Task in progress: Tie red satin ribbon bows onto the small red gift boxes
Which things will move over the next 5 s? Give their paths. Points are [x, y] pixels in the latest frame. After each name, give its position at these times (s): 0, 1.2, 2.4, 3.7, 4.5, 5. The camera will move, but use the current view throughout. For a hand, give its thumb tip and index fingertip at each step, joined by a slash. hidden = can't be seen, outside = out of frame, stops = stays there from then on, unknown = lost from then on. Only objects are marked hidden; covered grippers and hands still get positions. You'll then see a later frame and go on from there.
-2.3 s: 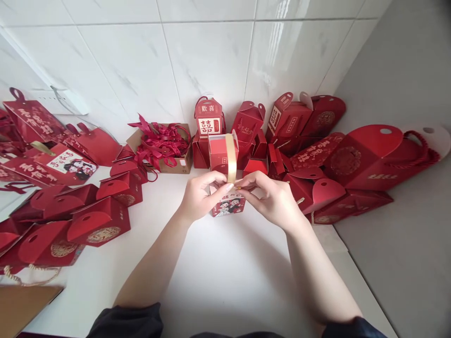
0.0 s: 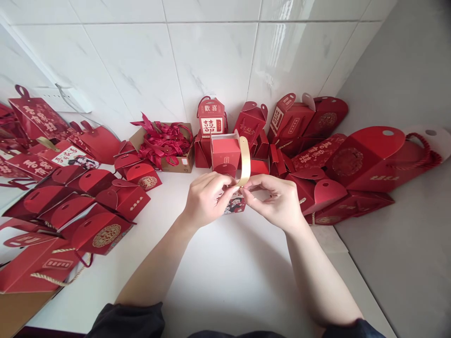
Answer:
gold handle strap: [245, 161] [224, 175] [242, 171] [241, 174] [233, 174] [234, 178]
left hand: [235, 187]/[232, 191] [227, 177]/[238, 185] [236, 186]/[238, 185] [234, 190]/[231, 194] [231, 189]/[229, 199] [235, 195]/[228, 196]
right hand: [244, 192]/[244, 191] [240, 193]/[239, 191] [236, 190]/[241, 180] [244, 193]/[239, 193] stops

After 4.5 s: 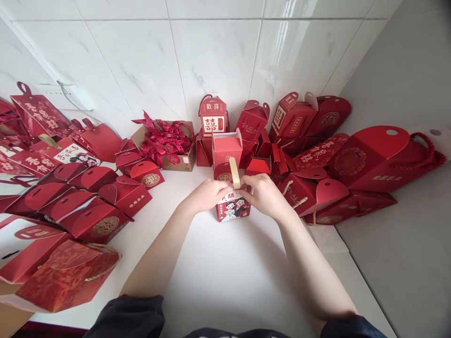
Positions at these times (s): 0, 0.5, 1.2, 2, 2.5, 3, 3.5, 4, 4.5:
red gift box with cartoon wedding couple: [233, 207] [230, 207] [229, 219] [227, 221] [227, 222] [228, 220] [226, 236] [222, 226] [234, 198]
gold handle strap: [235, 173] [236, 176] [232, 193] [224, 197] [225, 198] [229, 196] [224, 200] [226, 195] [234, 173]
left hand: [232, 187]/[230, 198] [236, 193]/[229, 195] [229, 210]/[227, 206] [225, 212]/[222, 205] [226, 211]/[218, 202] [229, 207]/[227, 202] [224, 218]/[225, 210] [225, 210]/[221, 204] [229, 180]/[231, 183]
right hand: [240, 191]/[242, 194] [237, 190]/[241, 192] [242, 187]/[236, 186] [233, 201]/[226, 204] [231, 199]/[226, 205] [236, 197]/[230, 204] [230, 207]/[232, 206] [230, 202]/[232, 206] [240, 181]/[239, 184]

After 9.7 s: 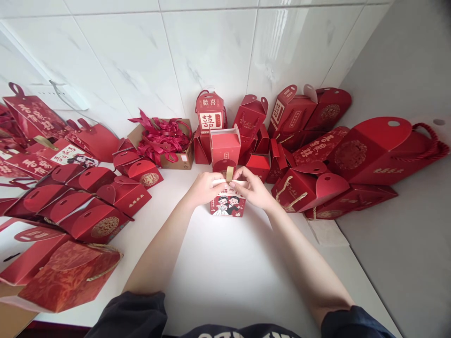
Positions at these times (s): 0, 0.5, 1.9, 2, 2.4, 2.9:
left hand: [227, 184]/[230, 186] [228, 184]/[226, 189] [235, 192]/[232, 189] [235, 190]/[233, 189] [227, 188]/[223, 194] [225, 190]/[231, 183]

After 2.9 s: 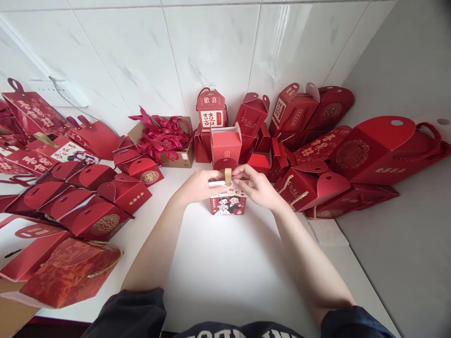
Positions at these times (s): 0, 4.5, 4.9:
red gift box with cartoon wedding couple: [228, 201] [194, 265] [194, 265]
gold handle strap: [228, 177] [180, 246] [180, 246]
orange-red patterned gift box: [70, 273] [113, 262] [160, 233]
small red petal-top box with gold lettering: [128, 194] [149, 193] [199, 194]
left hand: [226, 189]/[232, 181] [79, 289]/[72, 264] [124, 244]/[129, 219]
right hand: [237, 182]/[234, 177] [128, 197]/[130, 182] [184, 189]/[188, 174]

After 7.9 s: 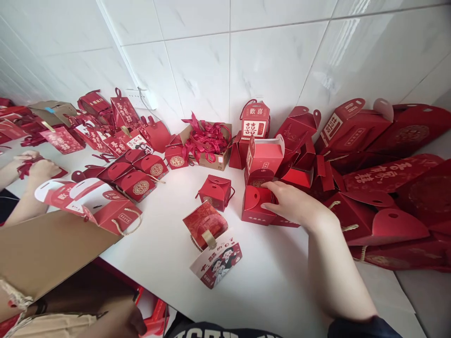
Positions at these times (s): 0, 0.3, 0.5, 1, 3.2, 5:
small red petal-top box with gold lettering: [258, 204] [258, 203] [258, 203] [259, 201] [257, 188] [257, 188]
small red petal-top box with gold lettering: [285, 215] [289, 209] [289, 209] [287, 199] stops
small red box with gold emblem and red cord: [215, 192] [215, 192] [215, 192] [233, 175] [235, 169] [235, 169]
small red box with gold emblem: [153, 167] [153, 167] [153, 167] [153, 167] [154, 180] [234, 148]
light red gift box with rope handle: [118, 216] [118, 216] [118, 216] [118, 216] [118, 216] [192, 181]
right hand: [266, 202]/[260, 186] [271, 201]/[271, 186] [287, 172]/[292, 165] [273, 211]/[272, 183] [280, 186]/[278, 186] [281, 187]/[285, 191]

